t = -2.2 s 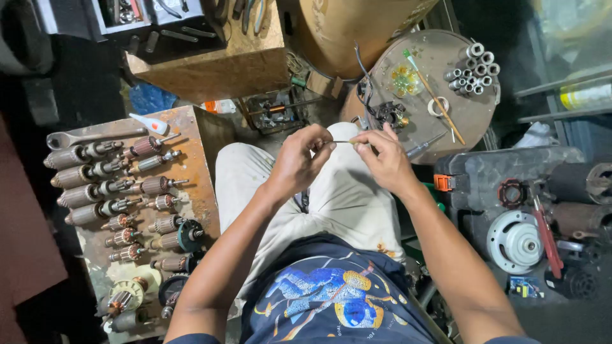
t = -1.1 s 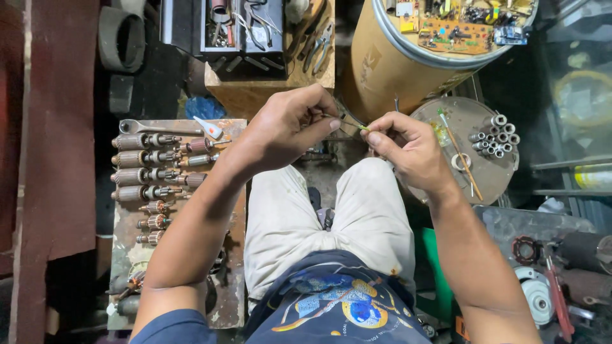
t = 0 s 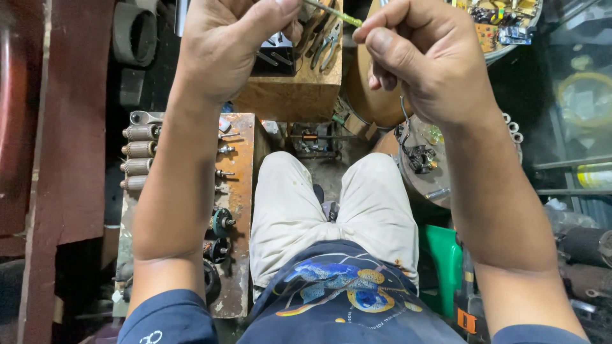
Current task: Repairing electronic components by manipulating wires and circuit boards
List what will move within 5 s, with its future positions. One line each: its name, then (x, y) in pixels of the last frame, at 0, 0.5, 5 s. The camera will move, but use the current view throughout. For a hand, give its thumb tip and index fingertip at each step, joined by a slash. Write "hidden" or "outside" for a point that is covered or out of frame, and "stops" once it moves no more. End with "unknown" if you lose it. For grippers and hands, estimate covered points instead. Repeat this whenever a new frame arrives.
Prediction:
left hand: (287, 7)/outside outside (389, 107)/(403, 103)
right hand: (376, 39)/(366, 36) outside unknown

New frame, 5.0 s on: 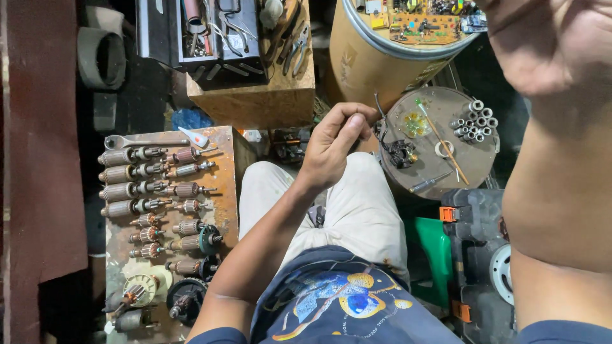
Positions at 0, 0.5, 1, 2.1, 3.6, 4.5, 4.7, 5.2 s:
fine copper wire: hidden hidden hidden (396, 120) hidden hidden (381, 114) (386, 126)
left hand: (359, 119)/(373, 113) (349, 144)/(354, 138) (344, 147)/(346, 143) (333, 136)/(334, 133) (398, 145)/(391, 51) (368, 107)/(369, 105) (368, 122)/(371, 119) (375, 134)/(378, 132)

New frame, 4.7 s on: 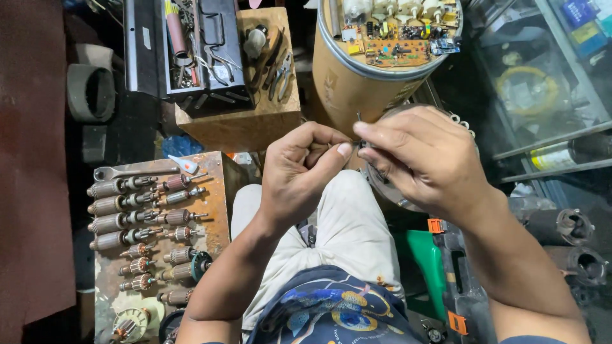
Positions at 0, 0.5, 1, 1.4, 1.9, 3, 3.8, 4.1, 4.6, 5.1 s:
fine copper wire: (355, 144) (360, 156) (356, 166) hidden hidden hidden hidden hidden (350, 166) hidden
left hand: (343, 153)/(346, 149) (351, 163)/(353, 162) (347, 163)/(350, 164) (344, 167)/(348, 167) (349, 172)/(349, 175) (320, 166)/(328, 168) (331, 173)/(337, 178) (333, 176)/(339, 180) (327, 176)/(331, 178) (323, 175)/(324, 178)
right hand: (370, 158)/(361, 129) (373, 157)/(371, 148) (367, 172)/(367, 165) (365, 179)/(366, 171) (368, 158)/(370, 156) (390, 192)/(386, 184) (344, 181)/(341, 179) (349, 182)/(346, 180) (364, 160)/(362, 160) (350, 180)/(350, 158)

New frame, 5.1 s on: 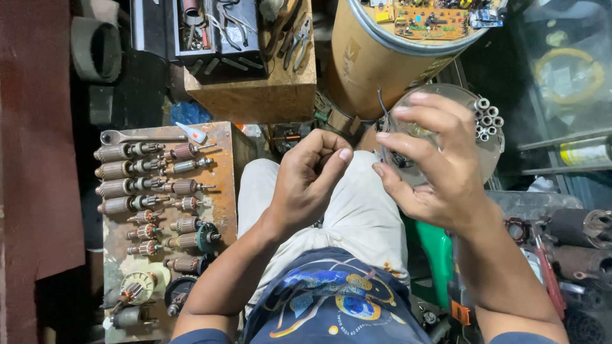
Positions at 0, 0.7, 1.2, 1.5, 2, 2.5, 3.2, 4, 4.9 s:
left hand: (348, 156)/(349, 159) (349, 157)/(349, 160) (354, 159)/(357, 163) (353, 160)/(358, 164) (354, 159)/(357, 163) (345, 155)/(347, 160) (355, 160)/(357, 161) (354, 162)/(358, 164) (359, 167)/(360, 169)
right hand: (376, 163)/(381, 140) (376, 162)/(374, 157) (370, 172)/(368, 169) (370, 163)/(369, 156) (376, 173)/(368, 171) (398, 172)/(394, 170) (379, 152)/(375, 149) (374, 163)/(370, 160) (375, 152)/(370, 150)

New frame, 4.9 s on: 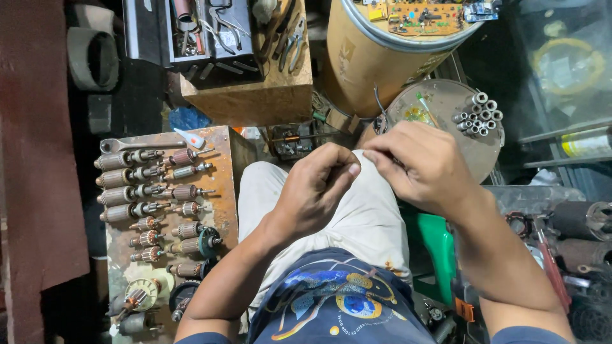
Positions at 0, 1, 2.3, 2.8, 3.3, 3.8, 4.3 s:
right hand: (370, 151)/(366, 149) (397, 157)/(393, 154) (365, 168)/(362, 168) (374, 155)/(366, 153) (368, 172)/(364, 172) (373, 169)/(368, 170) (390, 159)/(387, 163)

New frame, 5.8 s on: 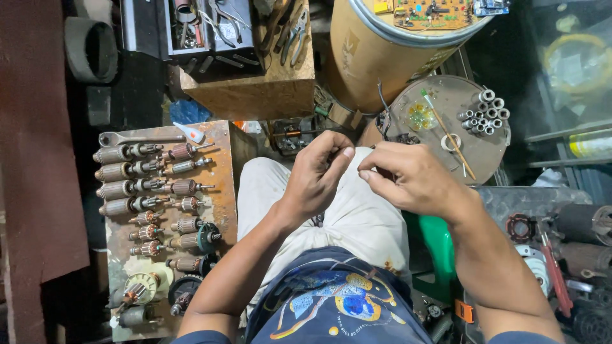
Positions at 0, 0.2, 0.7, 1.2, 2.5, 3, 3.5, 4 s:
fine copper wire: hidden hidden hidden hidden (343, 138) (355, 147) (340, 159) (344, 159)
left hand: (351, 150)/(353, 155) (354, 156)/(357, 160) (353, 151)/(356, 154) (356, 154)/(360, 157) (328, 146)/(329, 147) (330, 162)/(332, 167) (334, 165)/(335, 168) (333, 160)/(335, 166)
right hand: (368, 168)/(366, 168) (373, 144)/(369, 145) (367, 162)/(369, 166) (377, 157)/(376, 161) (365, 156)/(362, 153) (376, 145)/(374, 137) (347, 164)/(344, 159) (353, 163)/(349, 164)

